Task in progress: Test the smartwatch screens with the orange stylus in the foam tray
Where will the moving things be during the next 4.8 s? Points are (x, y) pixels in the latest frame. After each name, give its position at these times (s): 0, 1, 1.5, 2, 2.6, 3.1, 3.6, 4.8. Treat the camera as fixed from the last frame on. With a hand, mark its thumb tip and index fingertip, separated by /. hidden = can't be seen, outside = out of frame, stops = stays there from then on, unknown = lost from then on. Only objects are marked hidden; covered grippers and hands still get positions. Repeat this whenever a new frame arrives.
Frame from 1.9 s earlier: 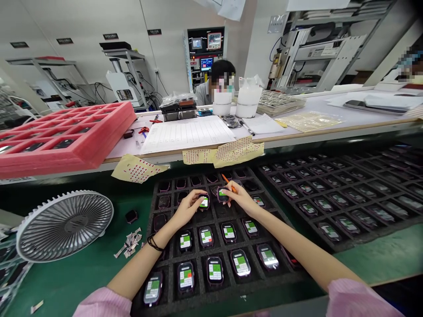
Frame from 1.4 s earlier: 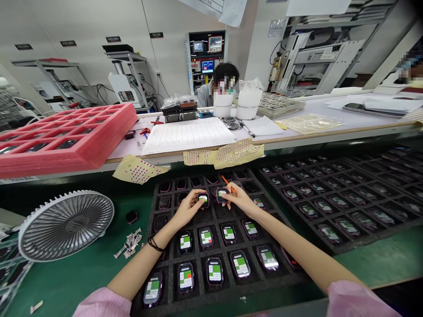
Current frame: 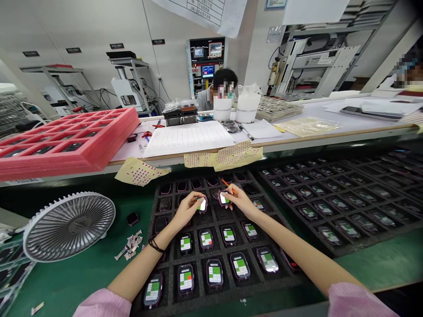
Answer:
right hand: (221, 193)/(232, 194) (223, 191)/(231, 195) (223, 192)/(231, 194) (222, 193)/(233, 194) (223, 190)/(231, 194) (220, 196)/(230, 194) (218, 201)/(229, 195) (222, 196)/(231, 195)

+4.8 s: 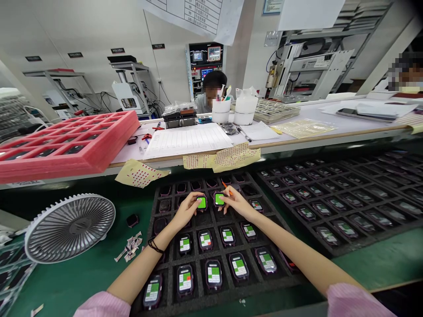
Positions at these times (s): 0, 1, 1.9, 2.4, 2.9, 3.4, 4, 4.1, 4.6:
left hand: (202, 199)/(204, 196) (202, 199)/(203, 196) (206, 209)/(204, 195) (208, 212)/(206, 198) (207, 211)/(205, 196) (207, 211)/(206, 197) (209, 214)/(208, 199) (209, 214)/(208, 199) (208, 210)/(205, 195)
right hand: (220, 197)/(229, 196) (218, 204)/(229, 195) (218, 202)/(224, 197) (216, 207)/(222, 201) stops

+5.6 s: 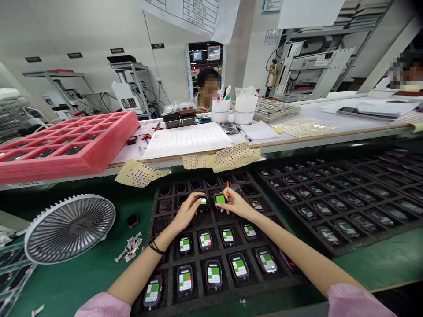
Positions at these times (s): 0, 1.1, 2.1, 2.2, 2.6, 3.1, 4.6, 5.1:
purple smartwatch: (203, 203) (202, 202) (205, 206) (205, 206) (206, 207) (206, 207) (206, 212) (205, 204)
purple smartwatch: (220, 200) (221, 200) (217, 206) (217, 205) (217, 206) (218, 206) (218, 211) (220, 203)
left hand: (201, 199)/(205, 196) (202, 200)/(205, 196) (208, 209)/(209, 200) (208, 208)/(209, 200) (207, 207)/(209, 200) (207, 207)/(209, 201) (209, 214)/(213, 205) (208, 212)/(207, 195)
right hand: (217, 206)/(227, 198) (216, 206)/(227, 197) (216, 206)/(223, 202) (216, 206)/(223, 202) (216, 207)/(223, 203) (216, 206)/(223, 202) (215, 208)/(221, 208) (217, 212)/(222, 197)

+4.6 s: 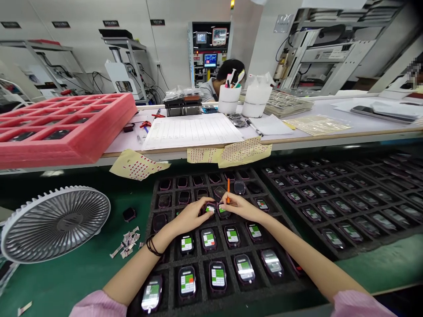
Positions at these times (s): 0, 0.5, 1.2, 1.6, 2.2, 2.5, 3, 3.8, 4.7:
orange stylus: (228, 190) (234, 186) (236, 185) (232, 187) (227, 191) (226, 192) (227, 191) (235, 198) (248, 193)
purple smartwatch: (210, 210) (208, 201) (202, 198) (212, 205) (211, 211) (212, 212) (212, 214) (212, 211) (212, 208)
purple smartwatch: (223, 210) (225, 201) (226, 197) (222, 200) (220, 210) (221, 211) (222, 213) (221, 210) (220, 207)
left hand: (213, 212)/(217, 202) (212, 210)/(211, 191) (209, 203)/(207, 192) (216, 212)/(217, 193) (219, 218)/(219, 200) (219, 218)/(221, 200) (221, 220)/(224, 201) (220, 218)/(220, 199) (221, 216)/(218, 198)
right hand: (220, 207)/(226, 206) (222, 210)/(226, 194) (222, 207)/(221, 189) (220, 201)/(215, 190) (219, 212)/(211, 199) (221, 213)/(212, 203) (219, 218)/(214, 201) (234, 190)/(224, 196) (246, 188)/(234, 199)

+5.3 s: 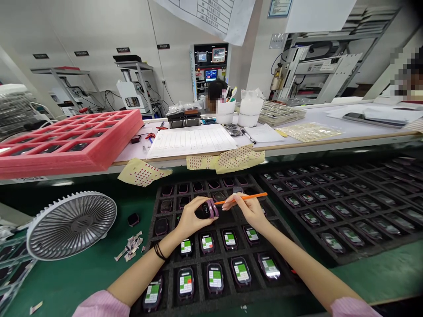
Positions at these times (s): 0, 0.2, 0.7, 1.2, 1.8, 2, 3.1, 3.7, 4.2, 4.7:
orange stylus: (241, 198) (244, 198) (240, 200) (259, 187) (266, 200) (265, 204) (240, 192) (243, 194) stops
purple smartwatch: (207, 210) (208, 208) (208, 211) (219, 214) (206, 220) stops
purple smartwatch: (215, 209) (216, 208) (217, 210) (226, 215) stops
purple smartwatch: hidden hidden hidden (184, 221) hidden hidden (200, 211) (210, 201) (208, 205) (209, 205)
purple smartwatch: (260, 210) (260, 210) (260, 210) (260, 210) (260, 210) (260, 211) (230, 196) (231, 197) stops
left hand: (216, 217)/(214, 201) (218, 217)/(215, 201) (218, 219)/(215, 202) (228, 224)/(225, 209) (208, 222)/(213, 212) (190, 220)/(191, 224) (205, 223)/(199, 203) (215, 206)/(211, 196) (216, 210)/(211, 199) (215, 209)/(212, 200)
right hand: (236, 195)/(226, 205) (237, 194)/(226, 204) (233, 197)/(223, 207) (252, 184)/(247, 192) (259, 196)/(252, 198) (257, 201)/(250, 204) (228, 203)/(226, 189) (232, 197)/(229, 191) stops

